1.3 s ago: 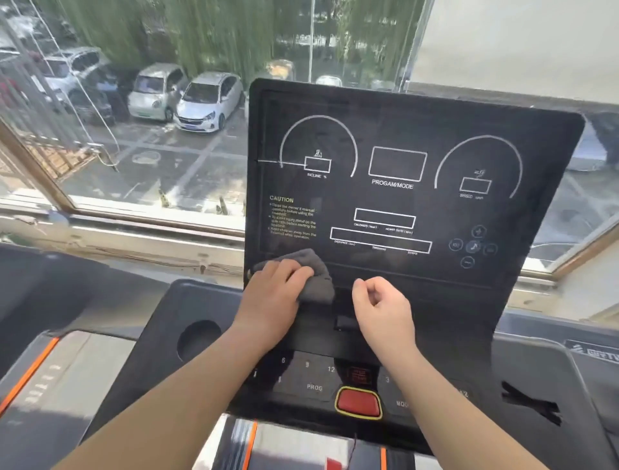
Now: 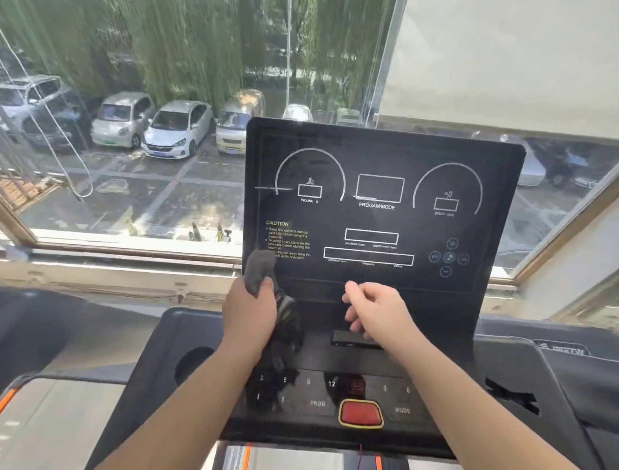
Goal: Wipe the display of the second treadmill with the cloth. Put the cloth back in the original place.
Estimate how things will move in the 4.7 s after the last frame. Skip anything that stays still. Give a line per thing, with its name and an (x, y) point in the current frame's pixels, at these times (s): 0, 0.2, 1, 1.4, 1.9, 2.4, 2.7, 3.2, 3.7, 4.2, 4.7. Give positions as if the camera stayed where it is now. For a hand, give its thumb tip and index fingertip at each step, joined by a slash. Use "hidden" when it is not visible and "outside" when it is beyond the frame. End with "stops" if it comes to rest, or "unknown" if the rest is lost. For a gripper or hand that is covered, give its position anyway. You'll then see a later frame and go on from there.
dark gray cloth: (266, 281) (270, 224) (341, 181) (369, 147) (471, 182) (471, 271) (455, 326) (469, 454) outside outside hidden
left hand: (263, 277)/(264, 286) (282, 233)/(270, 224) (353, 202)/(341, 173) (375, 167)/(364, 135) (466, 214)/(490, 187) (466, 305)/(482, 271) (452, 363)/(470, 341) (477, 467)/(482, 448) outside outside unknown
right hand: (352, 284)/(345, 304) (383, 268)/(370, 286) (440, 149)/(433, 136) (477, 153)/(466, 127) (537, 167)/(513, 163) (535, 245)/(519, 259) (516, 316)/(502, 312) (514, 382)/(498, 375) (355, 466)/outside outside unknown

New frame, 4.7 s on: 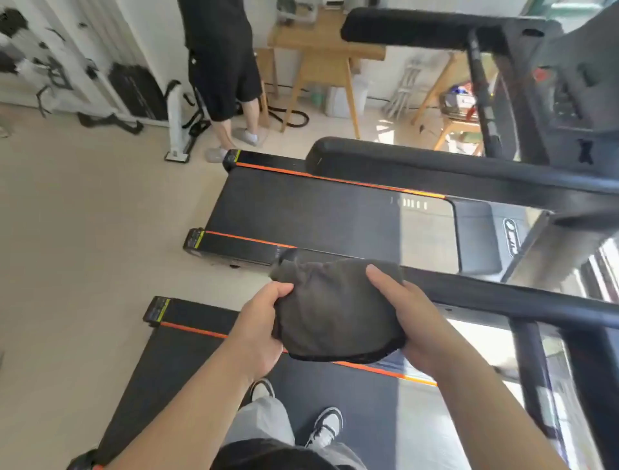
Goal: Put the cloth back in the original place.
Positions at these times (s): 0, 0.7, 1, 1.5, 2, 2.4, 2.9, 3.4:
dark gray cloth: (338, 309) outside outside outside outside outside outside outside
left hand: (294, 287)/(310, 285) outside outside outside outside outside outside outside
right hand: (368, 271)/(350, 277) outside outside outside outside outside outside outside

